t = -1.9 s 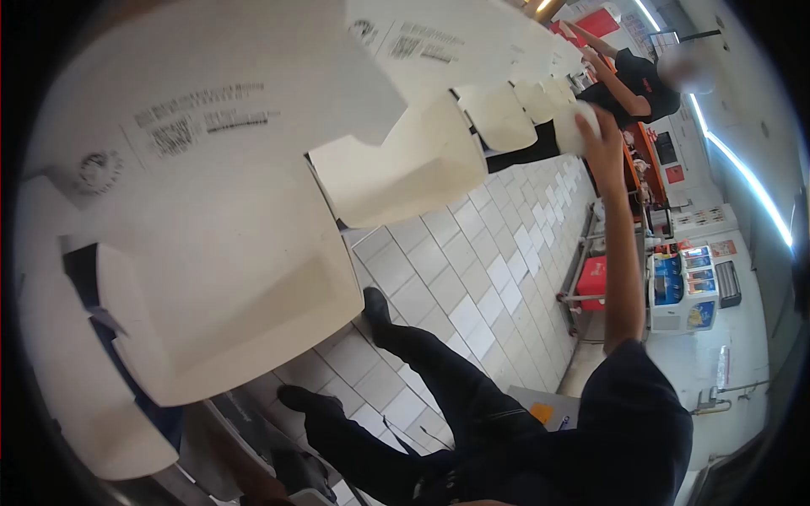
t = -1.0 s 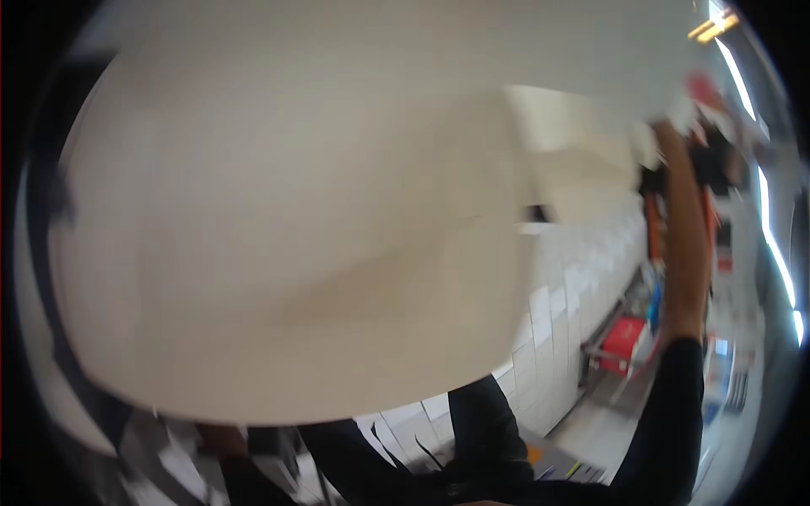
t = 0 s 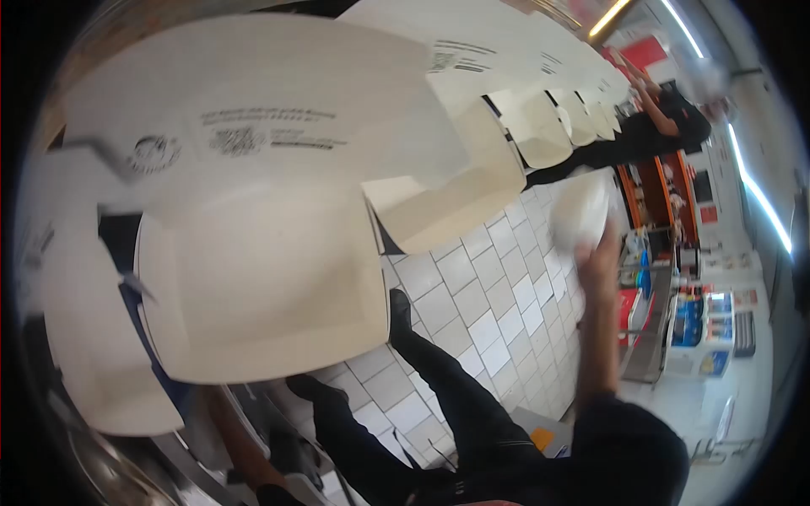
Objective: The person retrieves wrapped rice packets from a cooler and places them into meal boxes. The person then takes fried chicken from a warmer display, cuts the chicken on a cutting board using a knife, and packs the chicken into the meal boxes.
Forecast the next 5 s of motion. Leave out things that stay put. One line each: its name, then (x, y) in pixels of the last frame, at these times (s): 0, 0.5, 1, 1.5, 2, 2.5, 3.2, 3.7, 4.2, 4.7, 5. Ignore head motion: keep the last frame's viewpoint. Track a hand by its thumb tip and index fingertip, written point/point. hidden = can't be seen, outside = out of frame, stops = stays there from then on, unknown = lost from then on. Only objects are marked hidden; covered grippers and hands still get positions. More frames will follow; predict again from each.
wrapped rice packet: (580, 213) (518, 121) (518, 121) (518, 121) (518, 121) (518, 121) (518, 121) (518, 121) (518, 121) hidden hidden
wrapped rice packet: hidden hidden hidden (287, 422) (457, 225) (342, 173) hidden hidden (366, 162) hidden hidden
gray cooler: (213, 414) (213, 414) (213, 414) (213, 414) (213, 414) (213, 414) (213, 414) (213, 414) (213, 414) (213, 414) (210, 398)
left hand: (196, 368)/(189, 363) (215, 276)/(209, 273) (212, 297)/(207, 295) (294, 453)/(278, 430) (430, 360)/(385, 353) (274, 319)/(282, 309) unknown
right hand: (562, 236)/(564, 191) (509, 280)/(516, 267) (430, 378)/(445, 337) (464, 350)/(455, 330) (638, 222)/(591, 175) (463, 134)/(466, 75) unknown

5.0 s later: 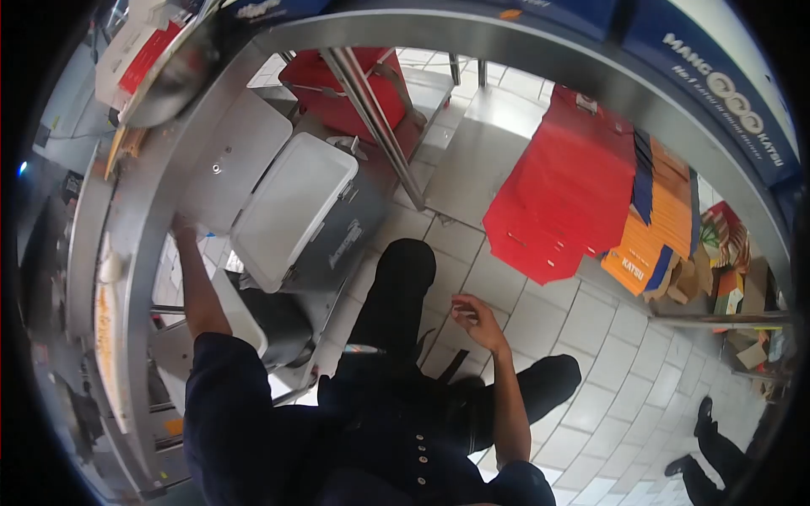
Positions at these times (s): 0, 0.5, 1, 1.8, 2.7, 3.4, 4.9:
gray cooler: (308, 215) (272, 223) (244, 197) (187, 219) (187, 219) (187, 219) hidden
red cooler: (348, 89) (348, 89) (348, 89) (346, 86) (313, 123) (277, 202) (290, 211)
left hand: (188, 208)/(174, 194) (297, 271)/(271, 231) (275, 196)/(247, 179) (390, 70)/(390, 63) (308, 176)/(303, 177) (257, 275)/(245, 255) (262, 236)/(261, 198)
right hand: (454, 315)/(454, 298) (354, 253)/(367, 230) (331, 227)/(328, 217) (353, 119)/(377, 99) (362, 128)/(380, 120) stops

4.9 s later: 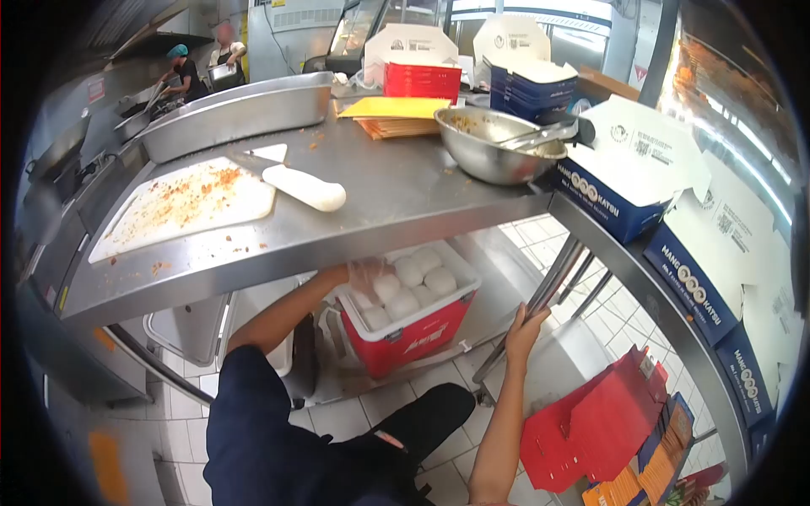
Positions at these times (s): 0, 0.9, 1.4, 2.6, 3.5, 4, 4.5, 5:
wrapped rice packet: (386, 287) (398, 301) (414, 327) (693, 242) hidden hidden hidden hidden
wrapped rice packet: hidden (374, 312) (379, 329) (605, 208) (591, 196) (583, 188) stops
blue and white meal box: (702, 266) (702, 266) (702, 266) (702, 266) (739, 208) (723, 203) (719, 218) (713, 225)
left hand: (376, 304)/(398, 277) (392, 319)/(401, 305) (383, 323)/(390, 321) (638, 190)/(629, 170) (621, 171)/(617, 161) (661, 177)/(641, 184) (632, 213)/(621, 215) (644, 188)/(633, 204)
right hand: (525, 305)/(540, 305) (523, 307)/(536, 312) (485, 388)/(479, 380) (685, 228)/(694, 250) (673, 151)/(684, 169) (674, 162)/(674, 154) (669, 171)/(670, 192) (663, 183)/(662, 206)

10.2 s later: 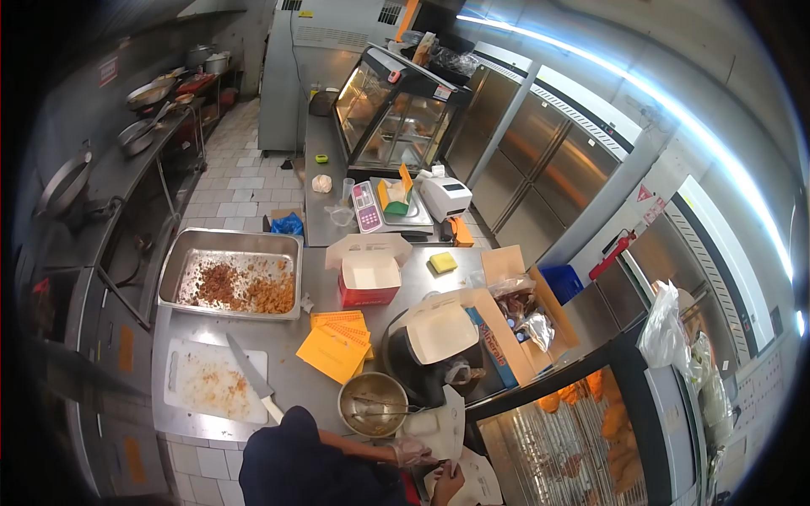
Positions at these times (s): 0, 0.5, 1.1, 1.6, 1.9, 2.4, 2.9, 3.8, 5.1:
blue and white meal box: (433, 430) (431, 430) (438, 437) (447, 453) stops
blue and white meal box: (466, 481) (467, 485) (466, 490) (462, 491) (460, 489) (463, 491) (462, 496) outside outside
left hand: (432, 465)/(420, 459) (430, 465)/(425, 461) (444, 473)/(440, 466) (455, 480)/(449, 469) (450, 476)/(447, 465) (454, 471)/(450, 463) (459, 481)/(456, 469) (464, 490)/(453, 487) outside/(569, 505)
right hand: (449, 461)/(448, 463) (449, 463)/(447, 464) (450, 481)/(467, 480) outside (450, 495)/(456, 491) outside outside outside outside

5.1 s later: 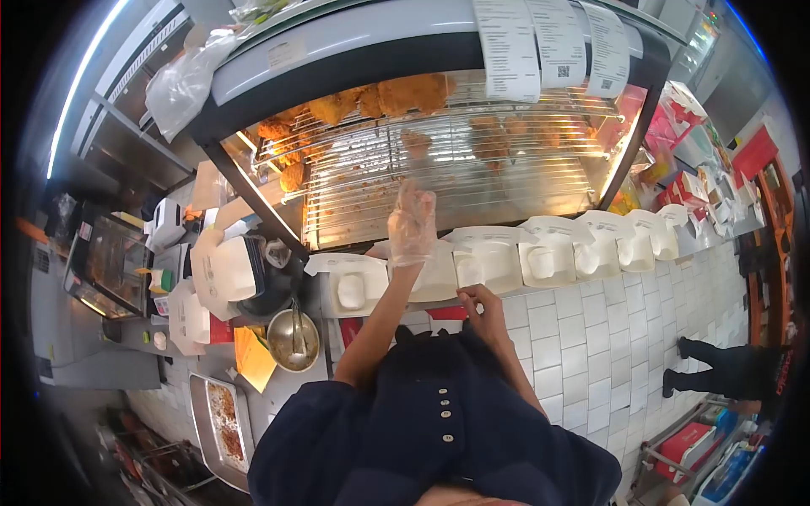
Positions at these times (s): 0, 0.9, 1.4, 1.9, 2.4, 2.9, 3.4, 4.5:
fried chicken cutlets: (333, 108) (398, 93) (410, 101) (349, 217) (306, 464) (292, 469) (298, 474) (285, 469)
white-handled knife: hidden hidden hidden (295, 428) (295, 428) (293, 430) (291, 403) (306, 452)
left hand: (429, 197)/(414, 182) (410, 101)/(389, 77) (428, 92)/(407, 80) (342, 214)/(327, 220) (304, 467)/(307, 469) (292, 481)/(292, 480) (298, 460)/(294, 459) (281, 468)/(268, 453)
right hand: (463, 296)/(463, 292) (544, 307)/(541, 305) (525, 298)/(520, 296) (495, 312)/(492, 313) (407, 370)/(406, 370) (313, 436)/(302, 426) (318, 429)/(316, 416) (308, 460)/(329, 457)

